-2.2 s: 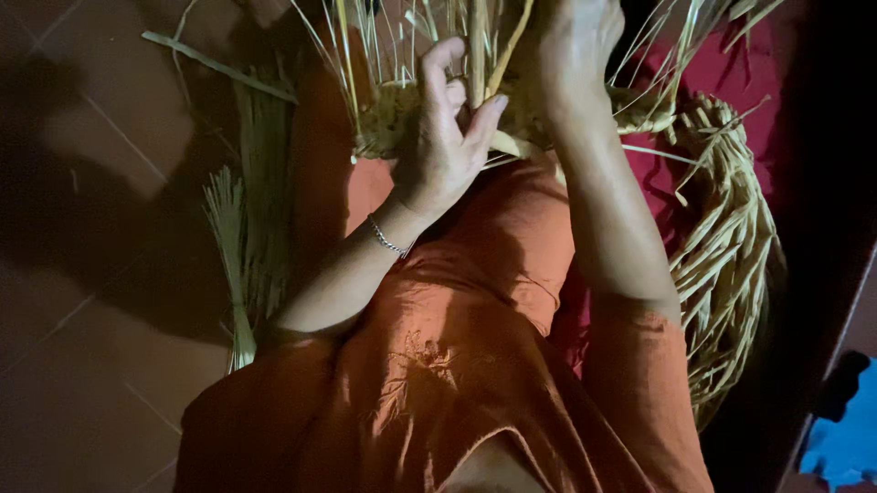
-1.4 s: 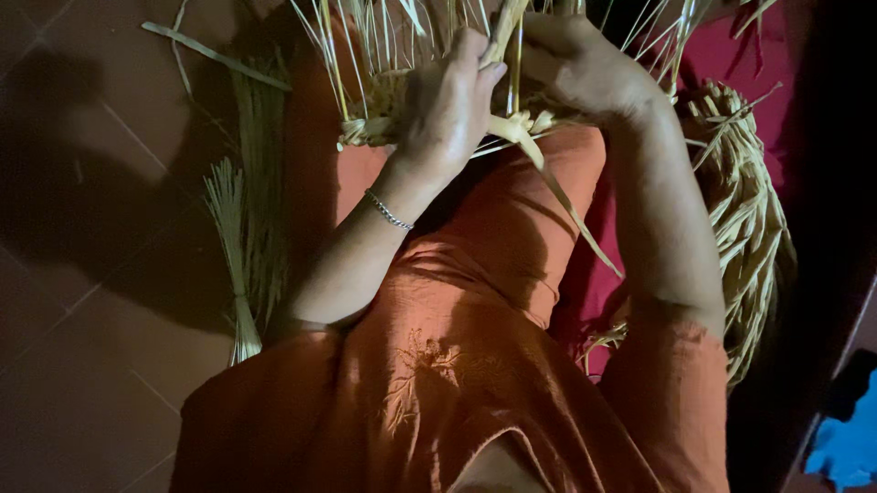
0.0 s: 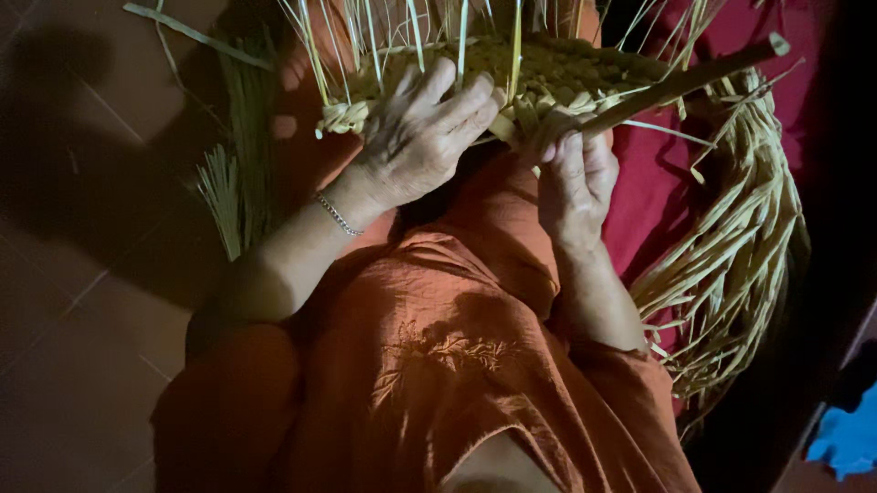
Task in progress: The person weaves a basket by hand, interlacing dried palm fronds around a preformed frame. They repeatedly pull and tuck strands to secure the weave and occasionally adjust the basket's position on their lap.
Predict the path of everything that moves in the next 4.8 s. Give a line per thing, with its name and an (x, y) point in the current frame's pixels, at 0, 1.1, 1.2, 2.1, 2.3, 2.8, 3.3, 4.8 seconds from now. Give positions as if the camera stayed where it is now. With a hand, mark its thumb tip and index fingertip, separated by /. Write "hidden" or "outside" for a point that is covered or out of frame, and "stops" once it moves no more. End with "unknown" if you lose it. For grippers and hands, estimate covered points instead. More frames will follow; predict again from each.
partly woven basket with upright spokes: (500, 82) (544, 35) (549, 26) (563, 19) (557, 23) (494, 32) (489, 60) (490, 60)
long dried palm strand: hidden hidden hidden hidden (227, 109) (460, 189) (652, 202) (623, 183)
left hand: (473, 122)/(491, 95) (257, 109)/(250, 94) (291, 55)/(293, 46) (299, 11)/(324, 18) (243, 120)/(245, 116) (355, 215)/(358, 212) (488, 121)/(500, 107) (503, 61)/(515, 63)
right hand: (572, 138)/(547, 147) (675, 90)/(674, 65) (684, 90)/(680, 70) (709, 118)/(689, 83) (640, 149)/(665, 120) (503, 198)/(490, 151) unknown

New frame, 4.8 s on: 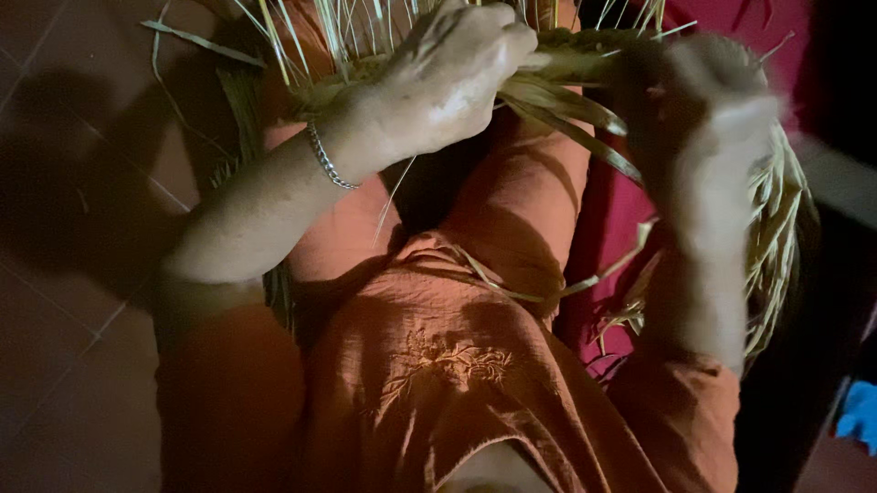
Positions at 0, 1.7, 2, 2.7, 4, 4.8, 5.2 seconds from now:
long dried palm strand: (623, 167) (461, 230) (469, 218) (511, 220) (596, 100) (649, 66) (640, 20)
left hand: (493, 57)/(505, 58) (495, 83)/outside (512, 104)/(516, 32) (527, 59)/(512, 55) (521, 39)/(505, 52) (546, 86)/(553, 52) (546, 59)/(543, 53)
right hand: (668, 81)/(661, 49) (463, 153)/(450, 144) (584, 122)/(588, 126) (608, 96)/(642, 68) (612, 106)/(633, 90) (625, 83)/(622, 69) (634, 26)/(623, 20)

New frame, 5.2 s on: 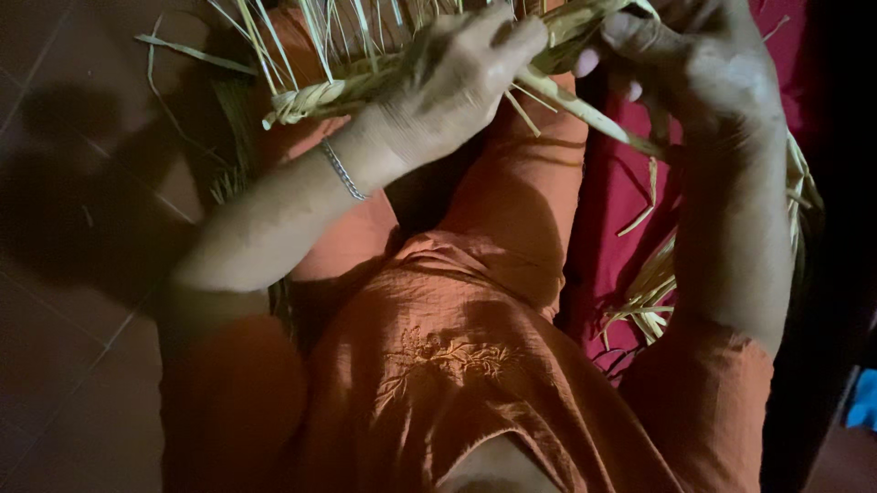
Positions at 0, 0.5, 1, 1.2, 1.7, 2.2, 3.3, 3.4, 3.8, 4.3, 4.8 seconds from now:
long dried palm strand: (614, 8) (607, 10) (592, 19) (606, 19) (559, 72) (571, 71) hidden hidden hidden hidden hidden
left hand: (525, 53)/(522, 47) (536, 43)/(523, 49) (545, 57)/(533, 30) (534, 63)/(520, 59) (542, 40)/(524, 39) (518, 21)/(506, 42) (472, 26)/(478, 35) (472, 20)/(473, 36) (494, 16)/(495, 20) (487, 26)/outside (545, 45)/(545, 46)
right hand: (607, 14)/(595, 9) (615, 12)/(620, 2) (629, 7)/(633, 5) (612, 41)/(623, 18) (583, 84)/(586, 95) (536, 128)/(584, 98) (551, 40)/(548, 46) (546, 38)/(546, 49) (565, 52)/(559, 58) (592, 21)/(582, 28) (605, 8)/(608, 5)

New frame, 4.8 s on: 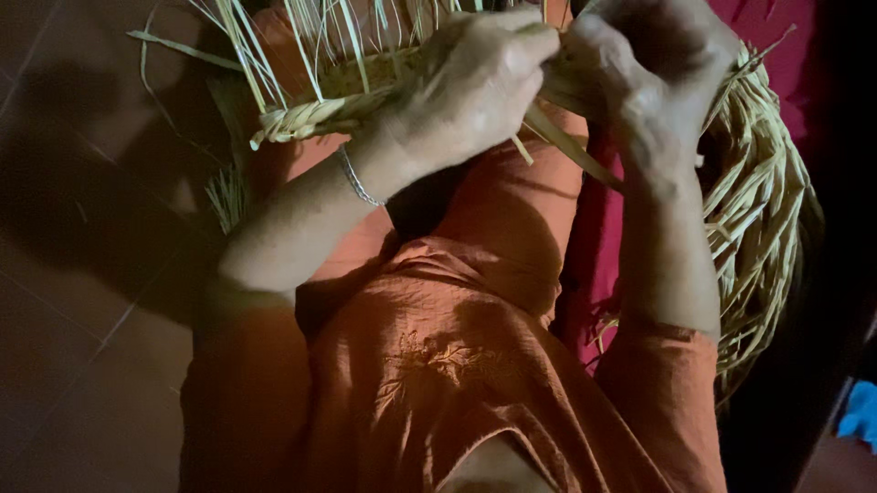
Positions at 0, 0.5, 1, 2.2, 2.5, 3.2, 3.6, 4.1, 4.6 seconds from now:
partly woven basket with upright spokes: (452, 71) (449, 70) (454, 66) (432, 81) (429, 83) (429, 84) (429, 75) stops
long dried palm strand: hidden (617, 102) (577, 63) (494, 148) (453, 214) (471, 225) (521, 212) (531, 178) (547, 149)
left hand: (536, 52)/(537, 54) (533, 53)/(522, 49) (522, 38)/(504, 61) (518, 69)/(518, 43) (525, 61)/(517, 40) (511, 77)/(510, 69) (533, 43)/(534, 37) (522, 62)/(532, 49) (510, 60)/(524, 48)
right hand: (593, 20)/(597, 16) (528, 135)/(549, 102) (581, 70)/(593, 49) (483, 171)/(495, 142) (511, 149)/(495, 141) (564, 141)/(570, 140) (589, 83)/(607, 80) (543, 180)/(562, 197) (520, 131)/(537, 104)

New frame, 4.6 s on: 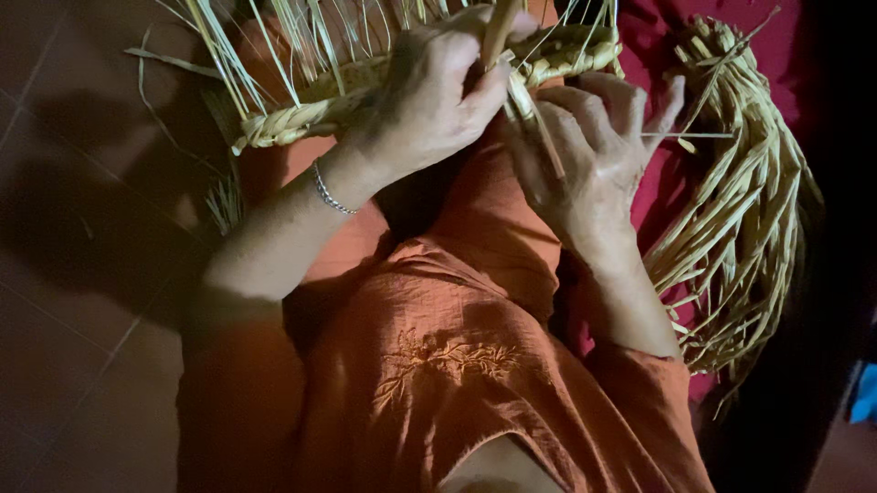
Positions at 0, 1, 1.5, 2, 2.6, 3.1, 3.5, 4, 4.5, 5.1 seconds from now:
partly woven basket with upright spokes: (422, 68) (421, 63) (421, 67) (422, 62) (419, 62) (420, 61) (418, 58) (421, 55) (420, 51) (422, 46)
long dried palm strand: (541, 144) outside (788, 91) (797, 19) (638, 60) (543, 85) (520, 93) (540, 111) hidden hidden
left hand: (501, 54)/(514, 41) (517, 74)/(536, 11) (525, 65)/(525, 7) (537, 69)/(511, 27) (508, 48)/outside (517, 27)/(517, 36) (525, 13)/(504, 24) (483, 88)/(481, 42) (491, 62)/(509, 22) (483, 67)/(503, 38)
right hand: (514, 126)/(530, 98) (607, 81)/(593, 30) (577, 81)/(572, 47) (560, 64)/(556, 7) (565, 41)/(570, 19) (546, 106)/(543, 89) (523, 111)/(544, 81) (500, 71)/(531, 69) (515, 65)/(536, 48) (517, 63)/(537, 48)

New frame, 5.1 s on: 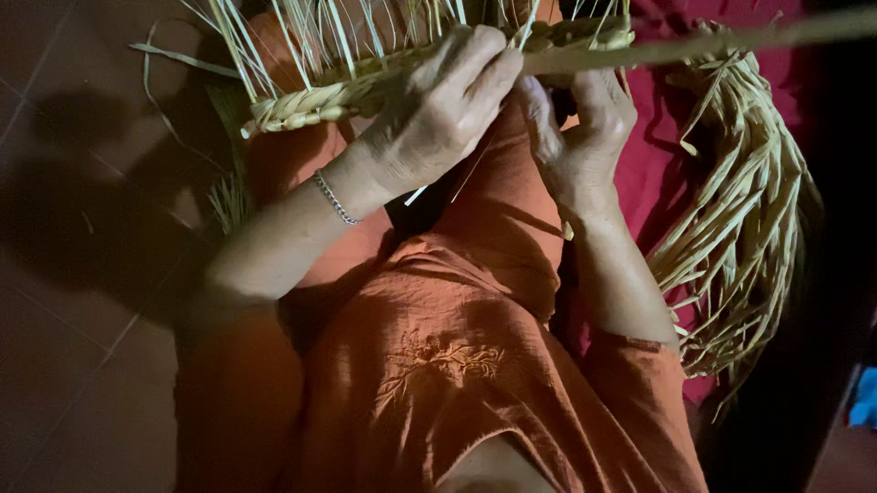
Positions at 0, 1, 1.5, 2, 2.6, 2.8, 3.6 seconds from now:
partly woven basket with upright spokes: (436, 58) (431, 69) (441, 66) (433, 61) (430, 75) (428, 80) (431, 82)
long dried palm strand: hidden (432, 219) (469, 221) (481, 221) (482, 234) stops
left hand: (493, 79)/(514, 53) (519, 68)/(540, 30) (533, 69)/(538, 56) (547, 47)/(543, 18) (526, 43)/(511, 34) (527, 41)/(513, 40) (526, 51)/(523, 36)
right hand: (527, 77)/(546, 63) (493, 130)/(486, 123) (582, 83)/(575, 97) (617, 43)/outside (558, 152)/(558, 169) (571, 137)/(567, 150) (703, 115)/(732, 106)

